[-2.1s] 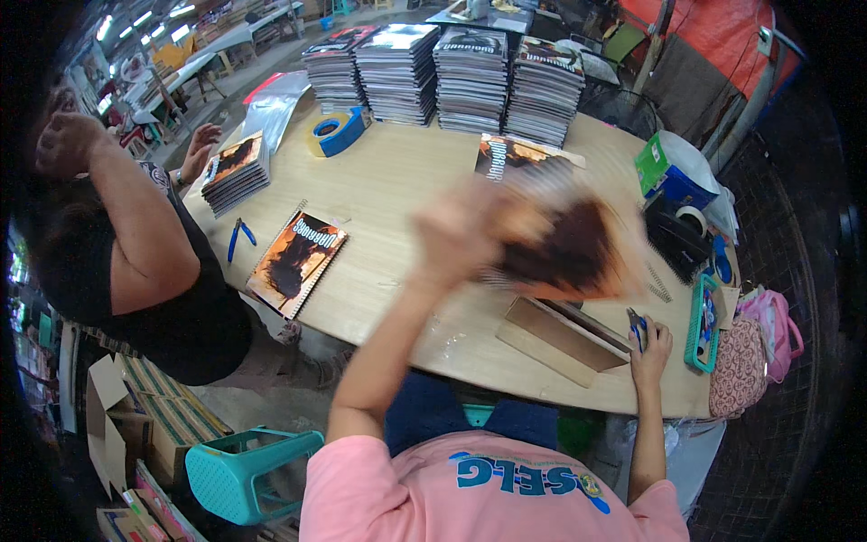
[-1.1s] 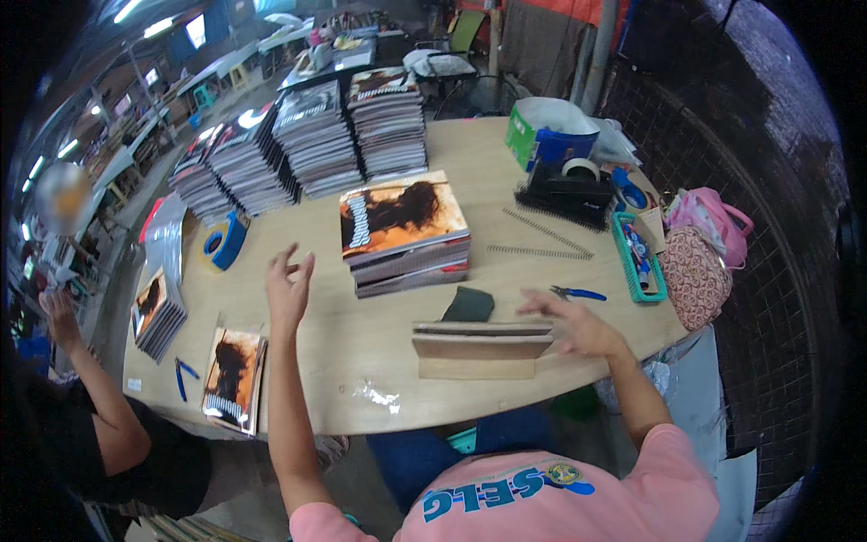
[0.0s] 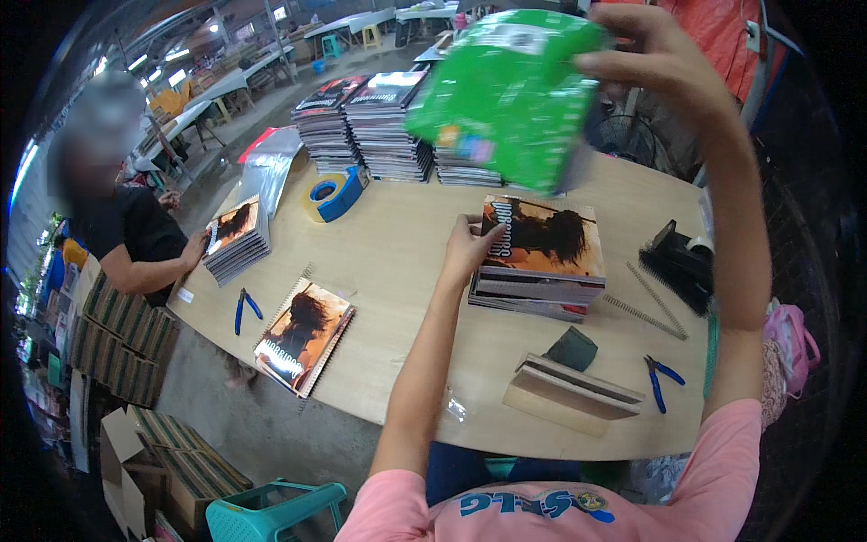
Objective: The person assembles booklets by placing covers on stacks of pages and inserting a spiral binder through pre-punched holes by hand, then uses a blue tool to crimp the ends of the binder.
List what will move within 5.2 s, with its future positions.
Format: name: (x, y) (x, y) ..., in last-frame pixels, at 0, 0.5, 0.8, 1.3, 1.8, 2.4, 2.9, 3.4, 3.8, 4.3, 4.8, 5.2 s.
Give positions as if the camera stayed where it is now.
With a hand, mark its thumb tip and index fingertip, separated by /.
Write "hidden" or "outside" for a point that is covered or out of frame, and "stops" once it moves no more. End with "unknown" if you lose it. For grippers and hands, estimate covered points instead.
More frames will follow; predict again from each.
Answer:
orange-cover Warriors booklet: (542, 237) (554, 238) (525, 228) (532, 319) (537, 348) (594, 375) (580, 374) (557, 372) stops
blue and green plastic-lined box: (512, 98) (371, 206) (360, 215) stops
dark green rubber pad: (572, 348) (572, 348) (572, 348) (572, 348) (572, 348) (572, 348) (572, 348) (572, 348) (572, 348) (572, 348) (546, 340) (633, 344)
black spiral coil: (645, 318) (645, 318) (645, 318) (645, 318) (645, 318) (645, 318) (656, 319) (667, 374) (661, 383) (663, 402) stops
left hand: (501, 224)/(487, 224) (502, 217)/(495, 215) (474, 205)/(460, 194) (471, 307)/(455, 268) (482, 338)/(466, 309) (535, 344)/(533, 323) (553, 363)/(509, 329) (617, 375)/(621, 365) (617, 376)/(621, 367) (626, 401)/(633, 386) (626, 408)/(628, 392) (606, 392)/(604, 375)
right hand: (579, 68)/(576, 56) (349, 278)/(337, 238) (514, 277)/(515, 231) (565, 342)/(569, 322) (572, 368)/(575, 352) (640, 394)/(624, 358) (625, 302)/(629, 287) (638, 372)/(637, 361) (631, 378)/(633, 370) (625, 342)/(617, 325) (538, 361)/(553, 345) (624, 365)/(614, 344)

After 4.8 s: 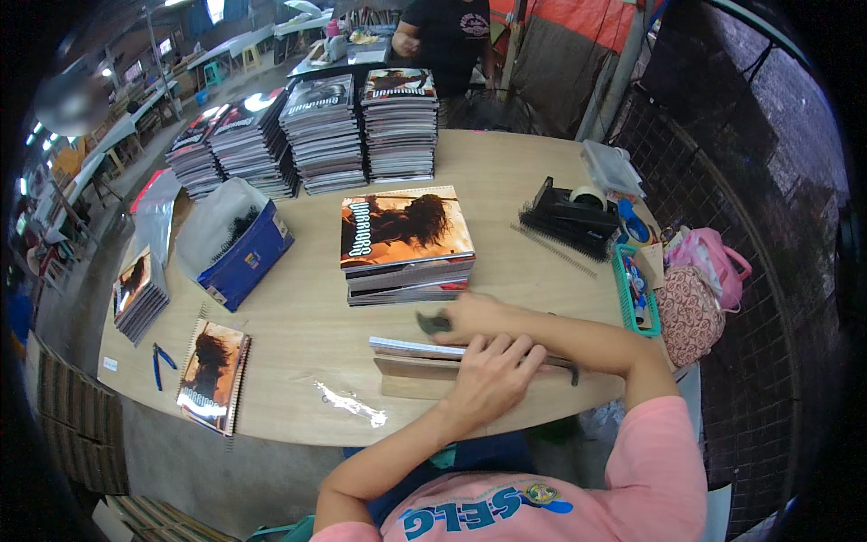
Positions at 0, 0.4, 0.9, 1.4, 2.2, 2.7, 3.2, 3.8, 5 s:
orange-cover Warriors booklet: (450, 354) (448, 350) (445, 351) (478, 355) (500, 349) (493, 347) (495, 344) (497, 345) (414, 364)
blue-handled pliers: (570, 349) (570, 349) (570, 349) (570, 349) (570, 349) (570, 349) (570, 349) (524, 286) (574, 348)
dark green rubber pad: (435, 322) (519, 306) (520, 340) (534, 313) (503, 313) (490, 299) (498, 294) (490, 300) (490, 300)
black spiral coil: (558, 363) (554, 354) (549, 368) (530, 351) (530, 346) (515, 348) (519, 333) (511, 344) (428, 352)
left hand: (535, 370)/(532, 354) (506, 360)/(496, 344) (509, 362)/(498, 332) (474, 349)/(432, 330) (489, 345)/(451, 324) (439, 331)/(417, 303) (459, 333)/(425, 285) (447, 320)/(421, 281) (356, 302)/(359, 289)
right hand: (437, 344)/(451, 325) (522, 328)/(508, 310) (531, 334)/(508, 333) (527, 318)/(507, 318) (524, 314)/(499, 315) (505, 266)/(478, 295) (500, 307)/(506, 284) (530, 293)/(521, 256) (572, 346)/(577, 324)

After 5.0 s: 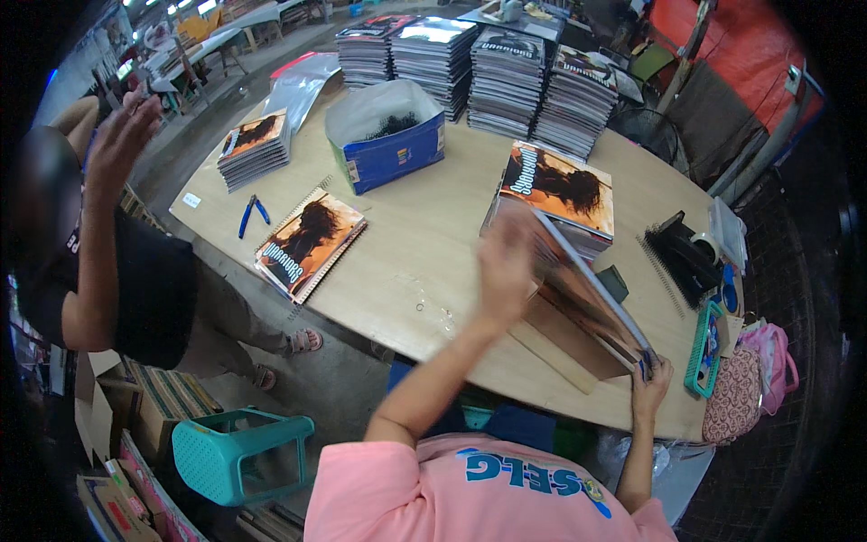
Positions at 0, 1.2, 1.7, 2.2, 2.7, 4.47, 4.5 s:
orange-cover Warriors booklet: (576, 291) (316, 242) stops
orange-cover Warriors booklet: (558, 188) (560, 174) (563, 249) (545, 251) (557, 260) (580, 304) (580, 304)
black spiral coil: (596, 285) (340, 260) stops
left hand: (523, 225)/(526, 217) (506, 148)/(494, 137) (504, 233)/(504, 209) (488, 238)/(487, 215) (502, 246)/(501, 218) (548, 269)/(528, 239) (552, 273)/(529, 238)
right hand: (637, 369)/(650, 351) (655, 351)/(674, 331) (605, 278)/(607, 265) (588, 285)/(594, 267) (603, 292)/(607, 273) (649, 264)/(658, 259) (647, 263)/(656, 258)

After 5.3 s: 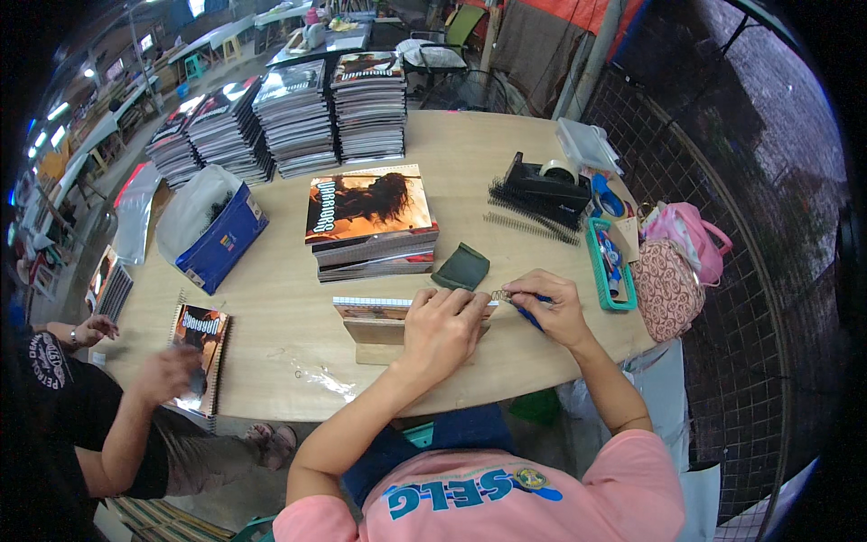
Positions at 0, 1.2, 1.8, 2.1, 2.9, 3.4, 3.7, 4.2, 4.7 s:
orange-cover Warriors booklet: (410, 312) (412, 309) (412, 306) (413, 306) (433, 309) (463, 305) (466, 308) stops
dark green rubber pad: (461, 267) (461, 267) (461, 262) (505, 282) (488, 268) (494, 270) (492, 264) (463, 285) (442, 275)
black spiral coil: (522, 295) (524, 300) (526, 311) (503, 303) (501, 303) (514, 297) (507, 303) (512, 310) (494, 303)
left hand: (478, 319)/(488, 298) (485, 310)/(483, 291) (504, 310)/(494, 294) (473, 308)/(460, 295) (431, 311)/(406, 290) (452, 305)/(415, 288) (451, 306)/(413, 289) (450, 305)/(416, 281) (411, 306)/(384, 277)
right hand: (519, 297)/(510, 286) (498, 311)/(503, 298) (476, 279)/(468, 249) (550, 276)/(496, 282) (507, 283)/(479, 277) (501, 276)/(491, 264) (495, 271)/(476, 265) (465, 292)/(455, 282) (444, 291)/(437, 281)

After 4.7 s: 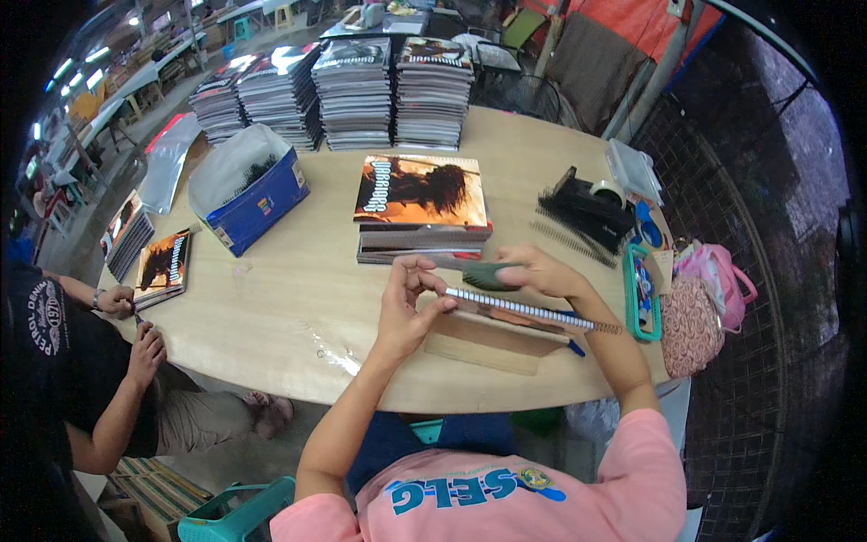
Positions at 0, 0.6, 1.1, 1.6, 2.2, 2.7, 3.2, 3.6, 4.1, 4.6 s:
orange-cover Warriors booklet: (513, 314) (514, 309) (517, 309) (515, 312) (292, 261) (207, 335) stops
orange-cover Warriors booklet: (421, 191) (421, 191) (421, 191) (421, 191) (421, 191) (421, 191) (475, 194) (389, 290) (468, 314) (469, 312)
blue-handled pliers: (574, 347) (570, 347) (530, 252) (474, 284) (647, 302) (578, 333) (584, 341) stops
dark green rubber pad: (492, 275) (547, 261) stops
black spiral coil: (536, 312) (531, 305) (532, 307) (505, 296) (306, 320) (185, 328) stops
left hand: (452, 301)/(430, 267) (470, 293)/(440, 257) (468, 291)/(443, 251) (468, 289)/(441, 248) (228, 261)/(226, 246) (277, 238)/(265, 224) (381, 210)/(372, 182) (349, 310)/(336, 283) (425, 331)/(395, 298) (508, 336)/(518, 290)
right hand: (490, 291)/(481, 279) (559, 344)/(574, 318) (521, 270)/(508, 248) (504, 293)/(489, 266) (641, 308)/(647, 284) (573, 342)/(581, 320) (561, 231)/(579, 192) (455, 292)/(451, 267) (552, 315)/(534, 286) (570, 223)/(572, 219)

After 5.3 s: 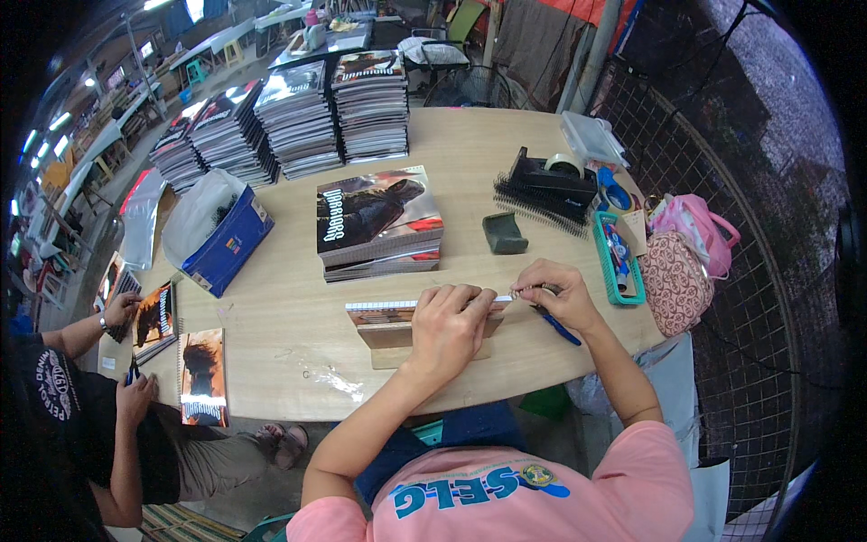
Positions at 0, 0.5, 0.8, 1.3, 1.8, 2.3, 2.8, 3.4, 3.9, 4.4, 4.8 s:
orange-cover Warriors booklet: (424, 313) (424, 311) (423, 311) (424, 311) (427, 312) (431, 312) (434, 315) (442, 311) (456, 316) (466, 312) (468, 313)
dark green rubber pad: (505, 233) (505, 233) (505, 233) (505, 233) (499, 249) (528, 275) (497, 278) (462, 278) (436, 281) (420, 284) (396, 281)
black spiral coil: (535, 291) (530, 292) (526, 291) (528, 297) (528, 297) (517, 312) (511, 315) (483, 304) (475, 312) (478, 309) (464, 307)
left hand: (486, 311)/(491, 296) (493, 306)/(491, 296) (491, 304)/(490, 294) (510, 308)/(506, 293) (515, 310)/(509, 292) (485, 323)/(477, 313) (479, 322)/(465, 310) (430, 313)/(396, 297) (446, 316)/(408, 297) (408, 303)/(380, 272) (408, 303)/(368, 262)
right hand: (522, 297)/(516, 290) (521, 298)/(515, 289) (519, 298)/(514, 284) (512, 226)/(521, 212) (499, 272)/(494, 240) (563, 278)/(521, 285) (517, 301)/(491, 293) (472, 287)/(472, 273) (491, 260)/(446, 270) (438, 289)/(437, 273) (434, 282)/(421, 284)

